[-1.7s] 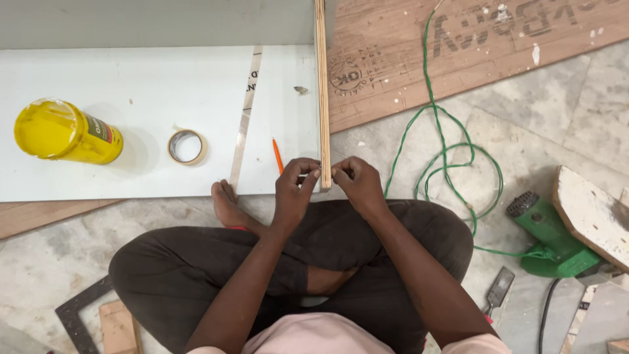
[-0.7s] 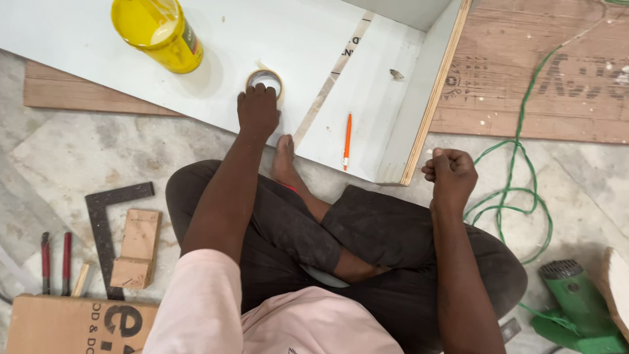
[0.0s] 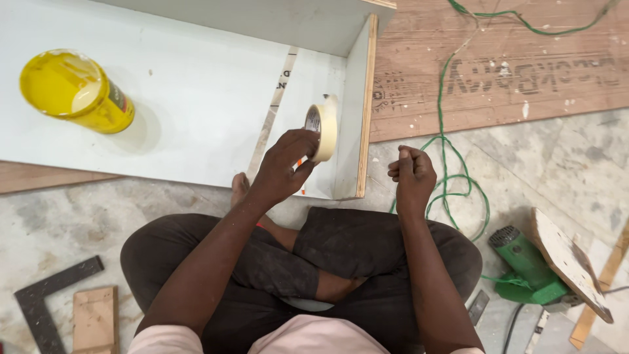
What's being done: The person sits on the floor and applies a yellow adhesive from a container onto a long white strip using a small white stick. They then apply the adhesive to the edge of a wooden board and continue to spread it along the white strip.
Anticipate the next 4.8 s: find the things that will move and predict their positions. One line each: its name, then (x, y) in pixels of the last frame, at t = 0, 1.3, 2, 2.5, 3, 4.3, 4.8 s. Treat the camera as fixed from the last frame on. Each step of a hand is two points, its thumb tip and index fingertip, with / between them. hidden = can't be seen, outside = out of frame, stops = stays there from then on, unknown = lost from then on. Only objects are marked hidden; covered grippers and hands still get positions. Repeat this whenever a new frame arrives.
roll of masking tape: (321, 131) (286, 163) (301, 178) (298, 182) (316, 174) (281, 134) (282, 131)
left hand: (313, 162)/(316, 150) (315, 147)/(311, 134) (317, 148)/(309, 150) (303, 134)/(298, 127) (332, 165)/(310, 127) (313, 146)/(311, 118) (314, 144)/(298, 111)
right hand: (404, 151)/(400, 149) (324, 140)/(323, 133) (323, 146)/(325, 137) (341, 140)/(341, 136) (344, 142)/(350, 139) (321, 139)/(324, 142) (327, 131)/(335, 121)

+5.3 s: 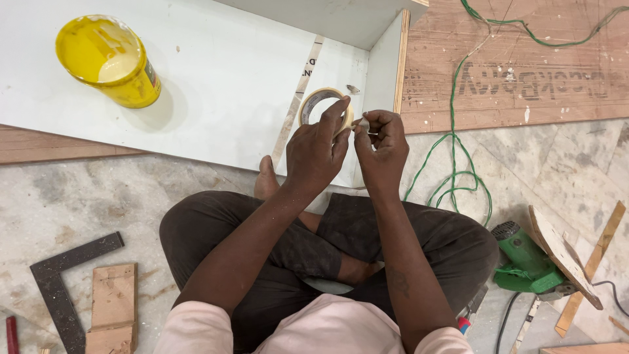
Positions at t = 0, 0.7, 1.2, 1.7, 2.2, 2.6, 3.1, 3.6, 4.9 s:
roll of masking tape: (325, 111) (255, 84) (252, 100) stops
long white edge-banding strip: (297, 98) (297, 98) (297, 98) (297, 98) (297, 98) (297, 98) (297, 98) (297, 98) (280, 83)
left hand: (348, 131)/(345, 98) (276, 95)/(265, 71) (273, 114)/(261, 95) (412, 138)/(420, 126) (412, 136)/(415, 124) (400, 125)/(403, 120) (407, 123)/(406, 120) (391, 116)/(390, 111) (245, 142)/(245, 130)
right hand: (358, 127)/(368, 117) (398, 102)/(409, 95) (425, 112)/(420, 112) (419, 126)/(417, 121) (418, 129)/(411, 118) (406, 127)/(401, 116) (395, 127)/(395, 128) (398, 135)/(400, 116) (445, 114)/(452, 115)

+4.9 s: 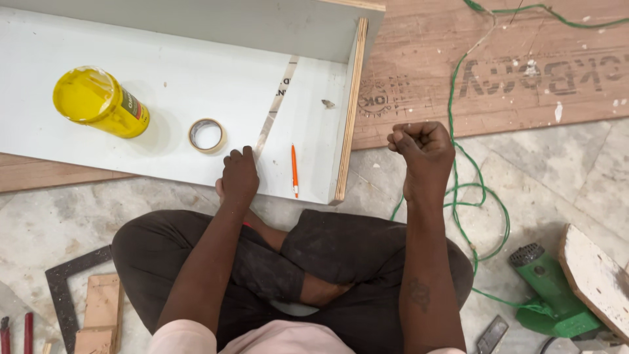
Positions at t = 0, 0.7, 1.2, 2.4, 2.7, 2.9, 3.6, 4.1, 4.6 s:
long white edge-banding strip: (273, 113) (261, 124) (322, 112) (340, 117) (384, 110) (458, 104) (366, 123) (373, 122) (283, 103)
left hand: (247, 169)/(246, 158) (260, 170)/(259, 163) (316, 188)/(316, 176) (328, 178)/(325, 162) (345, 195)/(344, 176) (329, 186)/(326, 159) (322, 160)/(327, 150) (329, 170)/(319, 134) (345, 179)/(352, 148)
right hand: (397, 130)/(407, 129) (410, 128)/(412, 122) (429, 128)/(427, 133) (425, 128)/(424, 136) (375, 136)/(370, 136) (433, 130)/(432, 128) (347, 162)/(355, 150) (348, 159)/(359, 140) (346, 160)/(350, 149)

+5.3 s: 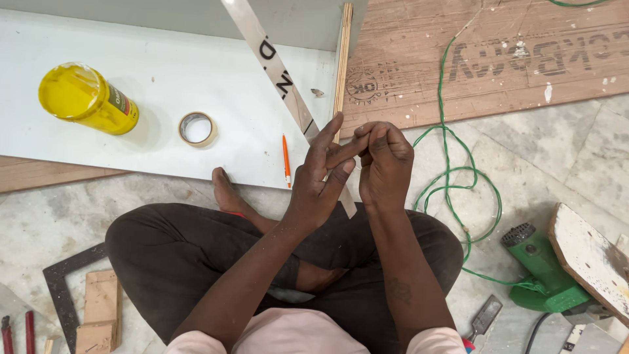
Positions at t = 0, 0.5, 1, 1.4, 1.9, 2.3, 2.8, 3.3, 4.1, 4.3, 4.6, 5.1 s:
long white edge-banding strip: (298, 110) (308, 101) (313, 108) (273, 111) (279, 112) (305, 141) (332, 154) (331, 152) (325, 117) (331, 109) (327, 113) (343, 176)
left hand: (353, 162)/(337, 117) (352, 164)/(340, 120) (356, 176)/(343, 123) (332, 154)/(315, 111) (332, 152)/(319, 114) (315, 152)/(313, 108) (341, 175)/(334, 120) (340, 178)/(331, 119) (359, 191)/(336, 127) (360, 185)/(344, 134) (359, 199)/(348, 139) (340, 197)/(358, 150)
right hand: (380, 126)/(363, 135) (375, 126)/(365, 131) (375, 128)/(371, 134) (373, 130)/(367, 138) (377, 124)/(375, 142) (356, 136)/(358, 124) (377, 128)/(368, 140) (371, 139)/(361, 137) (402, 125)/(371, 143) (379, 124)/(362, 140) (390, 122)/(370, 145) (370, 138)/(354, 141)

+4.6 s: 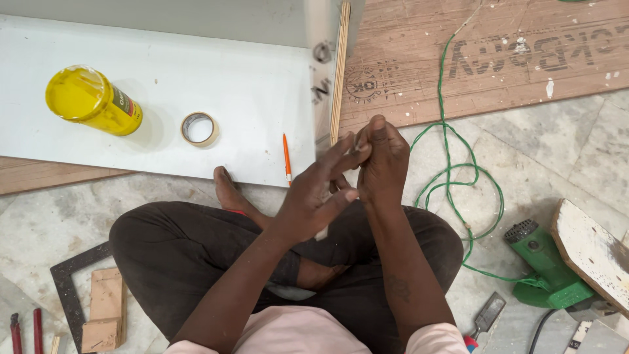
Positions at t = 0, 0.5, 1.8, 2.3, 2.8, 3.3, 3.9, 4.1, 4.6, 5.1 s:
long white edge-banding strip: (321, 110) (339, 173) (299, 152) (252, 124) (324, 160) (327, 201) (306, 202) (309, 192) (269, 213) (249, 185)
left hand: (356, 196)/(344, 136) (336, 194)/(354, 147) (328, 174)/(330, 125) (289, 175)/(270, 121) (319, 196)/(299, 154) (313, 237)/(321, 245) (311, 213)/(318, 199) (311, 197)/(319, 181) (294, 203)/(303, 174) (278, 183)/(282, 149)
right hand: (385, 118)/(367, 142) (366, 134)/(350, 138) (324, 165)/(312, 170) (308, 154)/(315, 158) (330, 134)/(324, 138) (378, 107)/(377, 111) (357, 119)/(363, 113) (366, 119)/(378, 111) (410, 104)/(416, 99) (367, 121)/(358, 115)

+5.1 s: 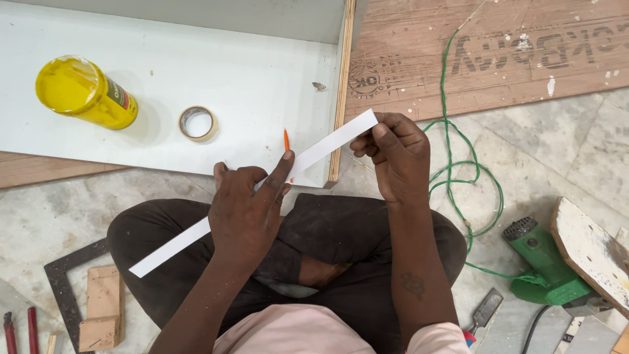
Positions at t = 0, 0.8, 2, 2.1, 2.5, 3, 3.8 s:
long white edge-banding strip: (255, 191) (251, 176) (259, 156) (258, 164) (264, 135) (352, 124) (353, 122)
left hand: (285, 188)/(292, 154) (278, 170)/(297, 137) (128, 63)/(114, 34) (123, 61)/(112, 44) (220, 5)/outside (366, 51)/(350, 24) (373, 53)/(357, 28)
right hand: (380, 126)/(370, 119) (403, 124)/(394, 124) (318, 191)/(322, 190) (312, 201)/(319, 195) (291, 192)/(295, 166) (346, 118)/(356, 104) (349, 114)/(362, 99)

